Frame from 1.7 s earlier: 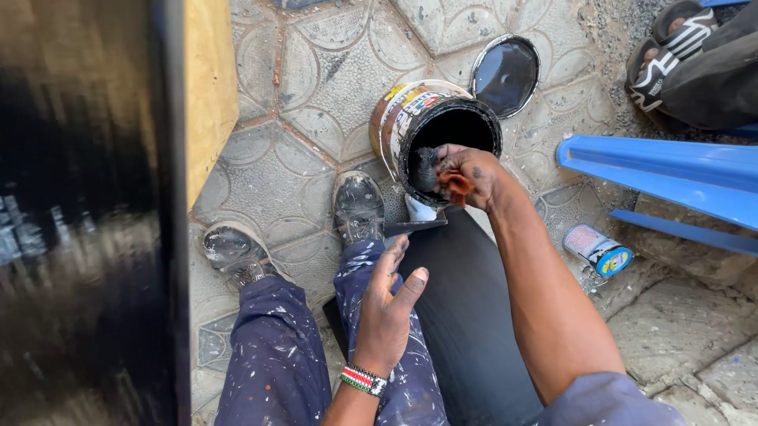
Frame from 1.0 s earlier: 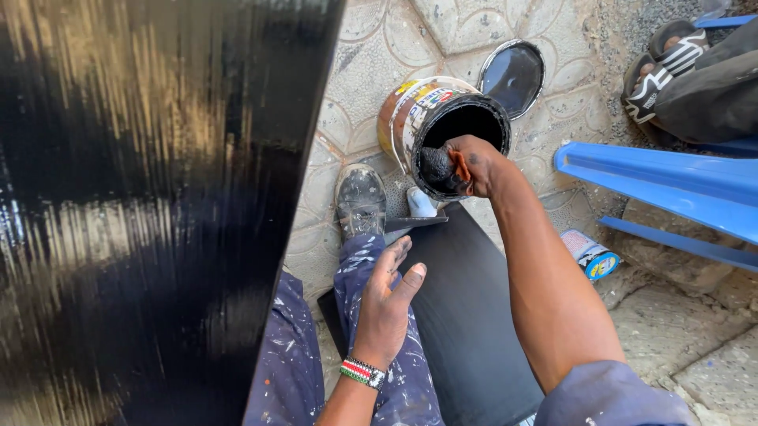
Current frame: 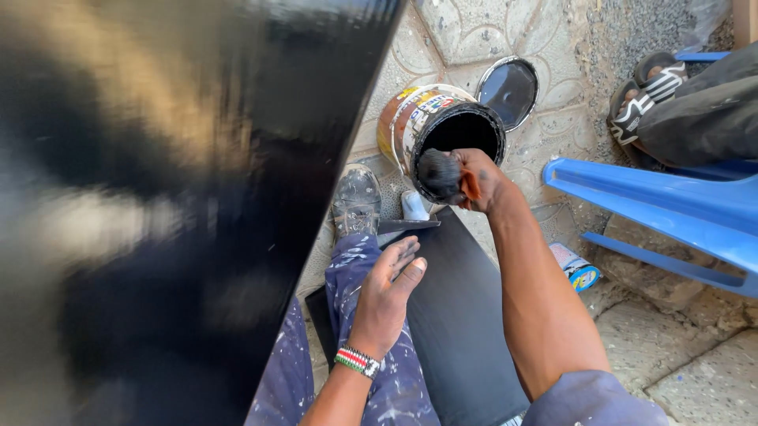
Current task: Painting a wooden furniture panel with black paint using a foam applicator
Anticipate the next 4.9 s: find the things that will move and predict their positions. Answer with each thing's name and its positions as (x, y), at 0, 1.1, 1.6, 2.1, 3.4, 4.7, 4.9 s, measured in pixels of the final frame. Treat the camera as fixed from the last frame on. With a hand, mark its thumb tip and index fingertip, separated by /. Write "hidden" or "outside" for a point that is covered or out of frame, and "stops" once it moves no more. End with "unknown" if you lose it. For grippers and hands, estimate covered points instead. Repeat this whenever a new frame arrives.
paint-soaked foam applicator with orange end: (445, 175) (93, 249) outside (38, 301) outside (435, 157) (436, 144)
right hand: (447, 169)/(451, 173) (175, 260)/(109, 229) outside (65, 320)/outside outside (441, 161)/(438, 155) (439, 146)/(430, 152)

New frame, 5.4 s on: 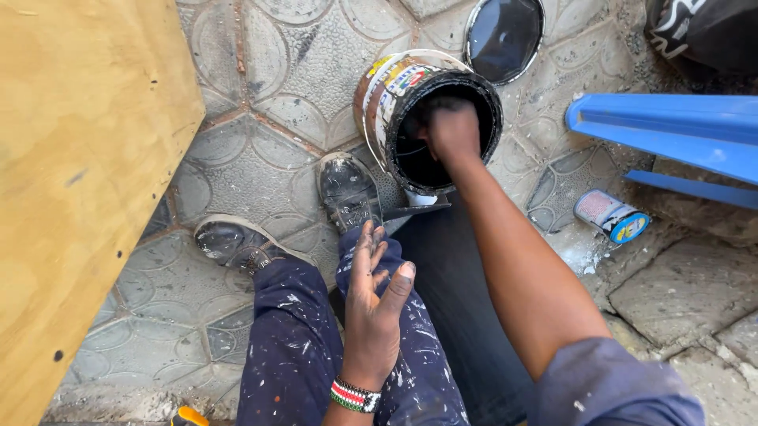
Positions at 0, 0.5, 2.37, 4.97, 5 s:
paint-soaked foam applicator with orange end: (429, 121) (429, 156) hidden hidden hidden
right hand: (435, 120)/(424, 121) (435, 152)/(434, 141) unknown

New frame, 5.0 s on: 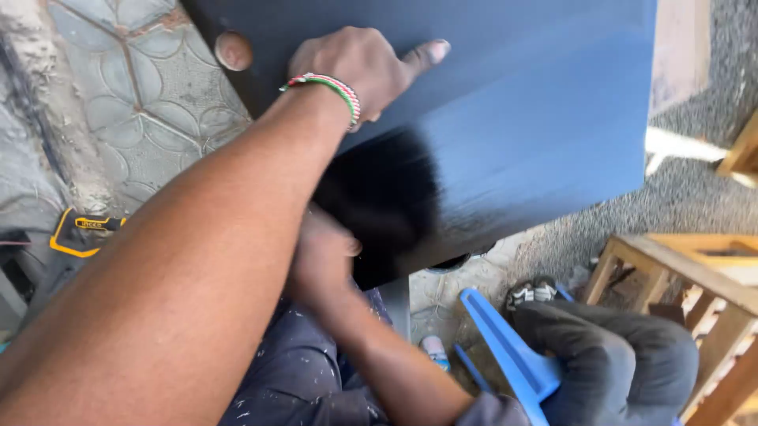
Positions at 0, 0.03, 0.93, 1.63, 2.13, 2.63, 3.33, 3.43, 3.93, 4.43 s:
paint-soaked foam applicator with orange end: hidden hidden (439, 296) (436, 242) (433, 252) (431, 256) (495, 294) (533, 315) (457, 113) (529, 91)
left hand: (453, 41)/(381, 115) (452, 42)/(379, 116) (410, 213)/(381, 251) (413, 280)/(407, 268) (417, 276)/(412, 267) (413, 271)/(409, 264) (442, 303)/(425, 307) (446, 327)/(426, 332) (352, 115)/(300, 150) outside/(326, 84)
right hand: (283, 237)/(287, 236) (275, 245)/(280, 241) (450, 294)/(451, 290) (438, 247)/(433, 239) (438, 256)/(441, 253) (434, 250)/(435, 254) (494, 288)/(494, 286) (521, 317)/(525, 292) (471, 108)/(470, 103) (535, 92)/(521, 93)

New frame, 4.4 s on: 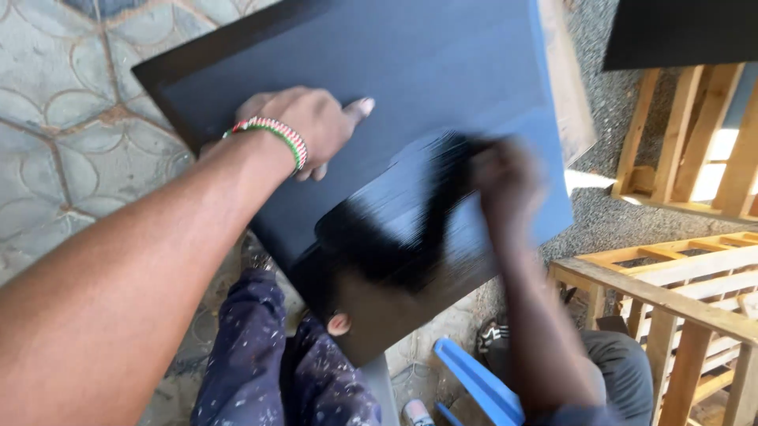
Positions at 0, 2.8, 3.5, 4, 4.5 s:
paint-soaked foam applicator with orange end: (478, 156) (428, 136) (446, 355) (410, 294) (400, 293)
left hand: (373, 98)/(318, 175) (373, 107)/(320, 178) (365, 112)/(334, 179) (387, 354)/(384, 333) (393, 340)/(386, 318)
right hand: (484, 157)/(473, 158) (426, 161)/(425, 164) (454, 349)/(455, 346) (410, 297)/(413, 298) (402, 292)/(399, 292)

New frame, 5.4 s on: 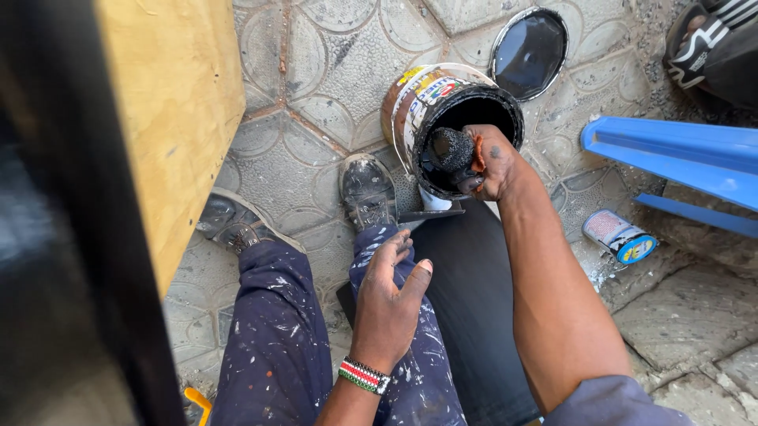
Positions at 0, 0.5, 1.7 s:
paint-soaked foam applicator with orange end: (456, 150) (537, 195) hidden
left hand: (424, 263)/(411, 229) (479, 390)/(494, 377) unknown
right hand: (453, 141)/(471, 148) (536, 171)/(538, 187) unknown

